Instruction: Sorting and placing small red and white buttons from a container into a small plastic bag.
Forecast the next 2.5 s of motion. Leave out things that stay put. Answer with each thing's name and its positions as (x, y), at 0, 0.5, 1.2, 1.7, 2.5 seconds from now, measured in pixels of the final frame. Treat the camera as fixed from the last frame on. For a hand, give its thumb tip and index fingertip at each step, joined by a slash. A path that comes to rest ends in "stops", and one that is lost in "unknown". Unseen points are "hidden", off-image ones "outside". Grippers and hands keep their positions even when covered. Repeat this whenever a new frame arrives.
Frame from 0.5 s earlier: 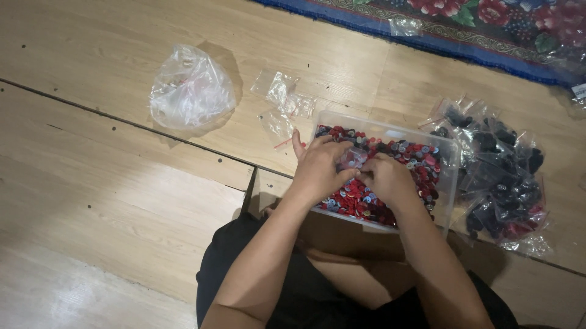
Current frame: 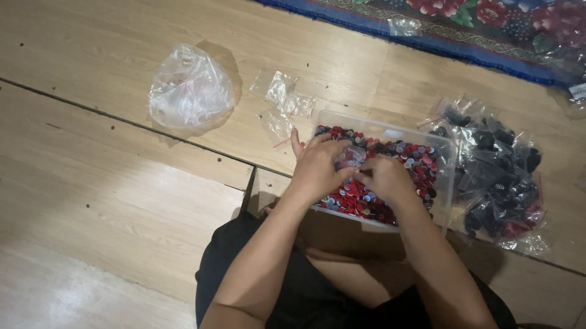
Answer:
small clear plastic zip bag: (352, 158) (351, 158) (350, 157) (359, 165) (342, 150)
left hand: (352, 173)/(347, 146) (351, 174)/(349, 147) (350, 171)/(346, 143) (359, 181)/(360, 154) (346, 164)/(341, 137)
right hand: (358, 176)/(362, 172) (366, 177)/(364, 171) (366, 174)/(363, 171) (374, 159)/(369, 157) (355, 204)/(341, 202)

